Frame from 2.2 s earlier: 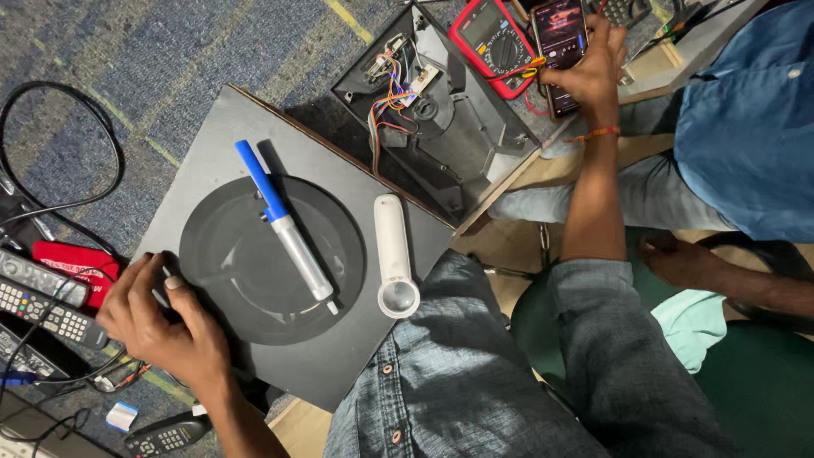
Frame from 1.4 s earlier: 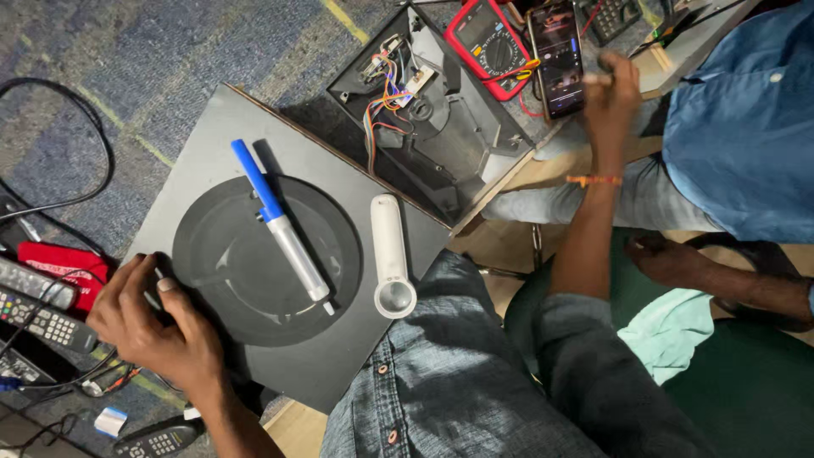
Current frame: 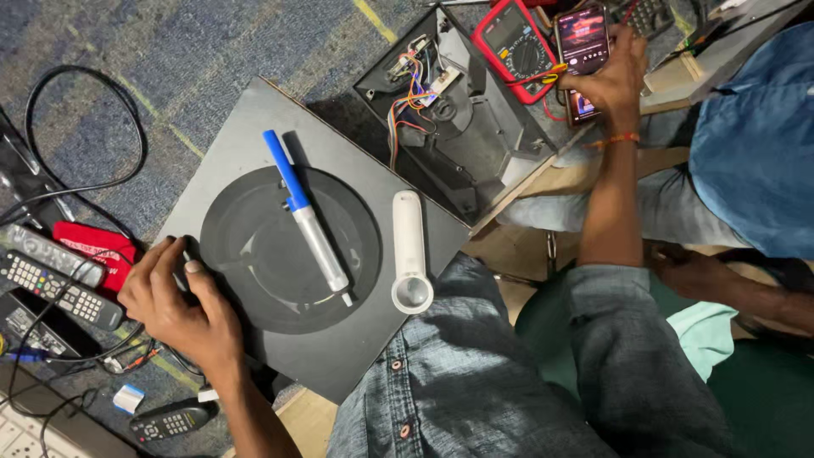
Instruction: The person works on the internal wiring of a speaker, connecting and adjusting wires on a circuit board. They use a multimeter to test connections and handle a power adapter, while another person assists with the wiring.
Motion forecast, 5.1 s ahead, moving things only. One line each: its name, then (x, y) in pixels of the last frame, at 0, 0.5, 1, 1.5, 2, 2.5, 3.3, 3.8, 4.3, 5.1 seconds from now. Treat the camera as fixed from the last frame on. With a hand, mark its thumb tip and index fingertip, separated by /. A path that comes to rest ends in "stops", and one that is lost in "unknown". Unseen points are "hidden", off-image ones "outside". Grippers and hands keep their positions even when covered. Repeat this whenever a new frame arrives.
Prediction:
left hand: (193, 266)/(188, 247) (191, 268)/(185, 247) (193, 266)/(188, 245) (307, 256)/(265, 206) (308, 249)/(272, 198) (309, 246)/(273, 197) (309, 246)/(275, 197) (310, 248)/(275, 197) (311, 248)/(275, 198) (154, 349)/(133, 280)
right hand: (567, 85)/(612, 32) (567, 85)/(610, 30) (566, 88)/(612, 27) (565, 89)/(610, 26) (560, 83)/(605, 43) (561, 80)/(605, 43) (562, 81)/(608, 37) (565, 84)/(610, 37) (567, 83)/(611, 40) (563, 78)/(596, 36)

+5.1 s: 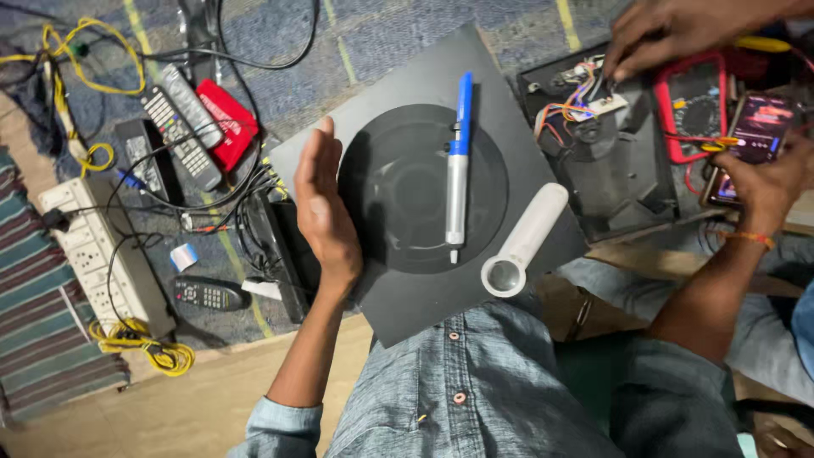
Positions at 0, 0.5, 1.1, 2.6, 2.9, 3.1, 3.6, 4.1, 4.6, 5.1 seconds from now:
left hand: (321, 195)/(319, 130) (277, 205)/(295, 141) (293, 202)/(298, 139) (503, 201)/(490, 169) (554, 202)/(538, 172) (473, 197)/(453, 171) (384, 142)/(375, 106) (395, 134)/(383, 99) stops
right hand: (721, 161)/(780, 137) (716, 161)/(751, 140) (715, 161)/(778, 130) unknown

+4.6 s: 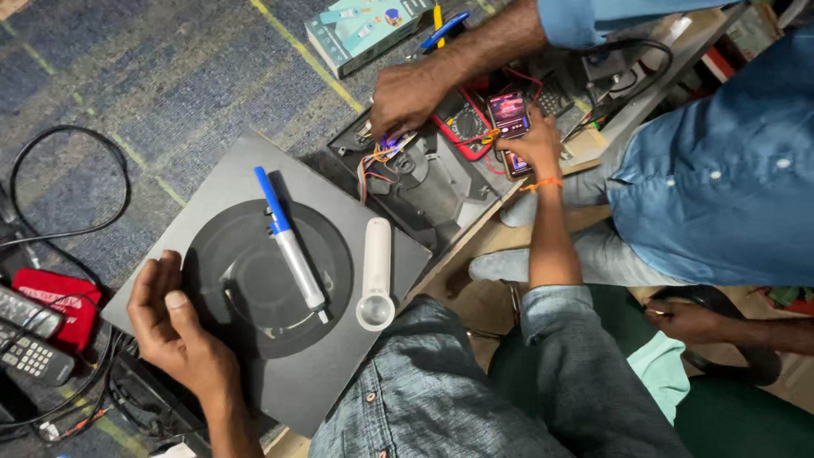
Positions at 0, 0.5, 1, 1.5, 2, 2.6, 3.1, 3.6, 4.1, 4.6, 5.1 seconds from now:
smartphone with lit screen: (511, 130) (516, 130) (515, 130) (516, 130) (512, 127) (489, 138) stops
black audio cable with metal plug: hidden hidden hidden hidden hidden hidden hidden (232, 382) (235, 384) (253, 385) (254, 391)
left hand: (172, 291)/(151, 266) (172, 294)/(151, 269) (174, 295)/(152, 268) (176, 293)/(157, 266) (174, 302)/(155, 275) (84, 444)/(96, 428) (221, 418)/(215, 404) (253, 388)/(250, 378) (254, 388)/(255, 382) (255, 387)/(260, 386) (252, 397)/(249, 390)
right hand: (499, 147)/(530, 104) (502, 146)/(532, 104) (502, 148)/(531, 104) (503, 148)/(532, 106) (498, 146)/(533, 102) (419, 234)/(420, 209) (383, 264)/(374, 235) (381, 248)/(375, 222) (370, 240)/(369, 213) (370, 247)/(370, 213) (368, 259)/(368, 217)

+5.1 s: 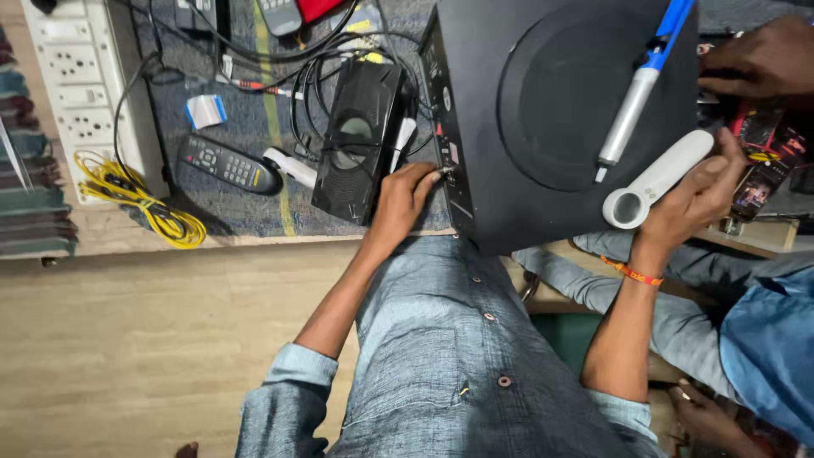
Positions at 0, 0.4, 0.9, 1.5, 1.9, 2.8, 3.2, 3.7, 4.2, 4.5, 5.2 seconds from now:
right hand: (716, 167)/(724, 131) (722, 163)/(723, 127) (732, 154)/(726, 122) (738, 147)/(736, 120) (738, 146)/(747, 114) (732, 150)/(732, 113) (725, 152)/(724, 114) (729, 148)/(713, 132) (726, 144)/(728, 105) (730, 139)/(727, 101) (731, 141)/(733, 100)

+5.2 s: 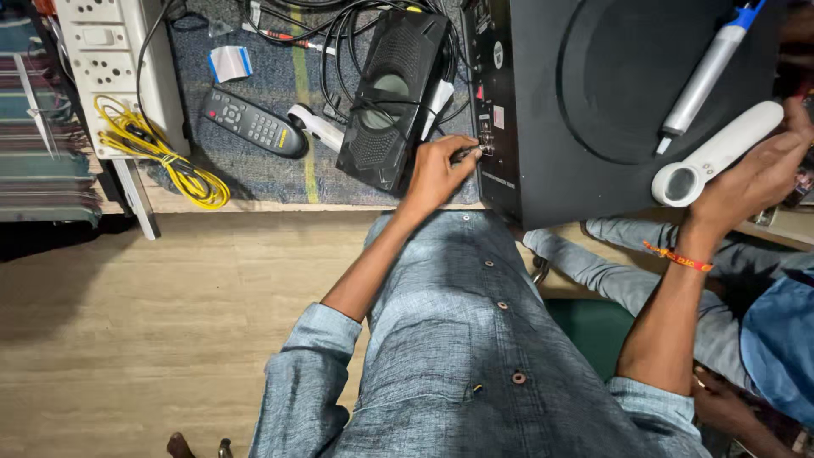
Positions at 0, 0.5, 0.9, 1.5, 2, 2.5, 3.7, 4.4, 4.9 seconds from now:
black audio cable with metal plug: (473, 150) (467, 145) (467, 143) (471, 147) (457, 134) (484, 119) hidden hidden hidden
left hand: (477, 154)/(475, 142) (470, 149)/(469, 143) (468, 147)/(465, 137) (474, 149)/(471, 141) (454, 142)/(452, 123) (467, 166)/(470, 134) (718, 50)/outside (705, 47)/outside (749, 18)/outside
right hand: (786, 143)/(786, 104) (786, 149)/(774, 109) (776, 158)/(764, 118) (769, 153)/(771, 111) (794, 153)/(791, 123) (792, 160)/(801, 133) (793, 153)/(811, 125) outside outside

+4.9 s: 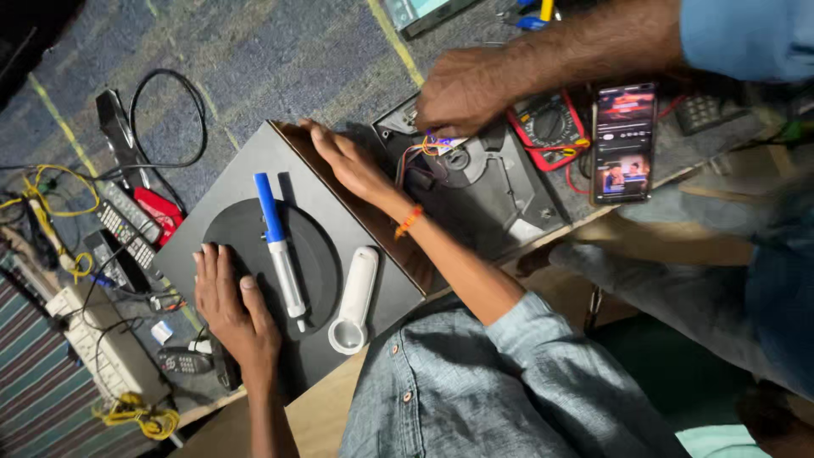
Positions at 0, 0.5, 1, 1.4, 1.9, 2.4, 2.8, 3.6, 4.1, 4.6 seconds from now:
white handheld magnifier: (355, 299) (355, 299) (355, 299) (355, 299) (355, 299) (355, 299) (355, 299) (355, 299) (355, 299) (396, 293)
blue and silver desoldering pump: (280, 252) (280, 252) (280, 252) (280, 252) (280, 252) (280, 252) (280, 252) (280, 252) (280, 252) (317, 244)
left hand: (246, 277)/(224, 247) (244, 270)/(224, 243) (249, 270)/(224, 245) (243, 272)/(218, 248) (239, 269)/(212, 245) (281, 294)/(262, 267) (212, 441)/(202, 415) (288, 370)/(277, 346) (259, 356)/(215, 343) (318, 308)/(293, 293)
right hand: (322, 129)/(307, 122) (413, 147)/(380, 142) (406, 236)/(381, 220) (518, 200)/(479, 198) (505, 207)/(484, 205) (433, 235)/(420, 222) (365, 265)/(357, 239) (306, 298)/(274, 257) (335, 253)/(320, 211) (390, 313)/(372, 277)

